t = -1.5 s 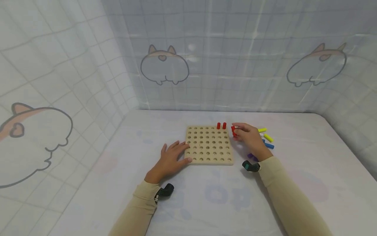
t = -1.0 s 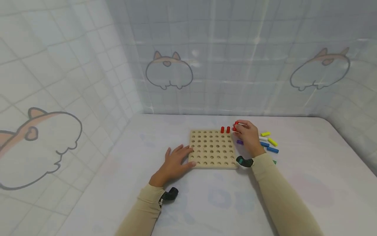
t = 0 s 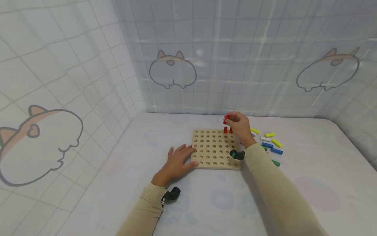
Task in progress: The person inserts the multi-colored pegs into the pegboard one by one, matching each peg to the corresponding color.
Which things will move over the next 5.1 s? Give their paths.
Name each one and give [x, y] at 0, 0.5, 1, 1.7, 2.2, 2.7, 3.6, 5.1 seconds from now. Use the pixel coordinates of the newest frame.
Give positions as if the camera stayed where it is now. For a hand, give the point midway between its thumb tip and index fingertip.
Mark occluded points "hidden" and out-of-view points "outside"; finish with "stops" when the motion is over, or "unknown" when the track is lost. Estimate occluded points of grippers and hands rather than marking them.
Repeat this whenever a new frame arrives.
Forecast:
red peg: [226, 120] [222, 122] [220, 123] [220, 128] stops
right hand: [222, 118] [216, 120] [214, 122] [214, 126] [215, 127] [214, 127] [225, 117] [259, 148]

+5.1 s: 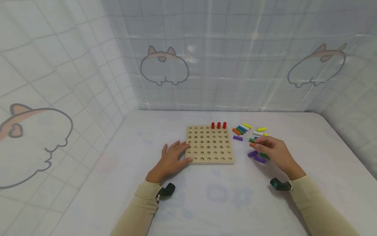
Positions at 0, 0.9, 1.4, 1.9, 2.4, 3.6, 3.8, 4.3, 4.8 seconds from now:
purple peg: [260, 159] [260, 159] [260, 159] [259, 160] [259, 159] [252, 140] [250, 139] [245, 133] [240, 130]
right hand: [250, 145] [254, 153] [254, 159] [253, 162] [254, 161] [248, 140] [245, 137] [241, 132] [236, 127]

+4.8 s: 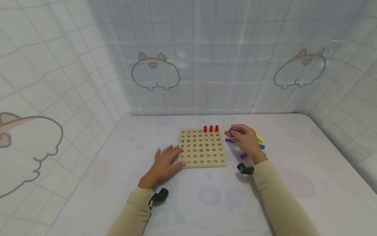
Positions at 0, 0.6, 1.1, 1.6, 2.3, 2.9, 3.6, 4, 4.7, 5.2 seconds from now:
purple peg: [232, 132] [223, 129] [220, 131] [218, 132] stops
right hand: [227, 130] [219, 127] [216, 129] [215, 129] [215, 130] [228, 134] [241, 144] [241, 149] [239, 155] [238, 157]

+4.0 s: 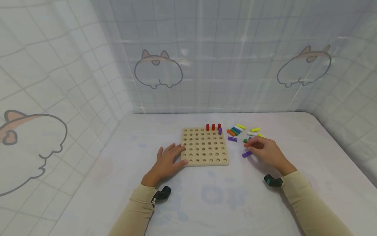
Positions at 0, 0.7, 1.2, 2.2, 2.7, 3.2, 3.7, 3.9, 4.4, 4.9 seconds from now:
purple peg: [247, 154] [246, 154] [246, 154] [243, 141] [236, 133] [230, 130] [230, 130] [230, 129] [225, 126] [222, 125]
right hand: [244, 148] [242, 154] [241, 156] [238, 143] [232, 134] [227, 129] [227, 128] [226, 125] [221, 123] [217, 123]

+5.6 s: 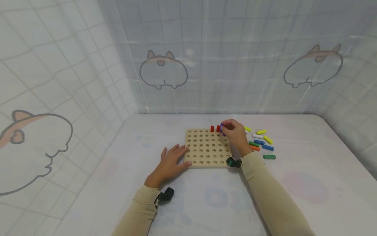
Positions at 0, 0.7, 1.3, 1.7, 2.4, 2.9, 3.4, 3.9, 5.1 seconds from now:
purple peg: [237, 140] [237, 140] [237, 140] [237, 140] [237, 140] [236, 140] [236, 139] [235, 133] [225, 128]
right hand: [216, 126] [215, 131] [215, 131] [227, 128] [231, 138] [229, 142] [230, 139] [230, 133] [221, 126]

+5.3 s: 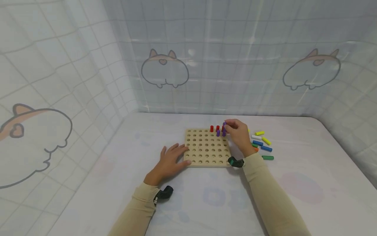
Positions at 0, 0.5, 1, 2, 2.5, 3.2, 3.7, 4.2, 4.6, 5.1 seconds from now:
purple peg: [224, 126] [219, 124] [215, 126] [213, 132] stops
right hand: [220, 124] [214, 122] [209, 125] [207, 130] [207, 131] [209, 132] [211, 129] [227, 127] [236, 136] [251, 143]

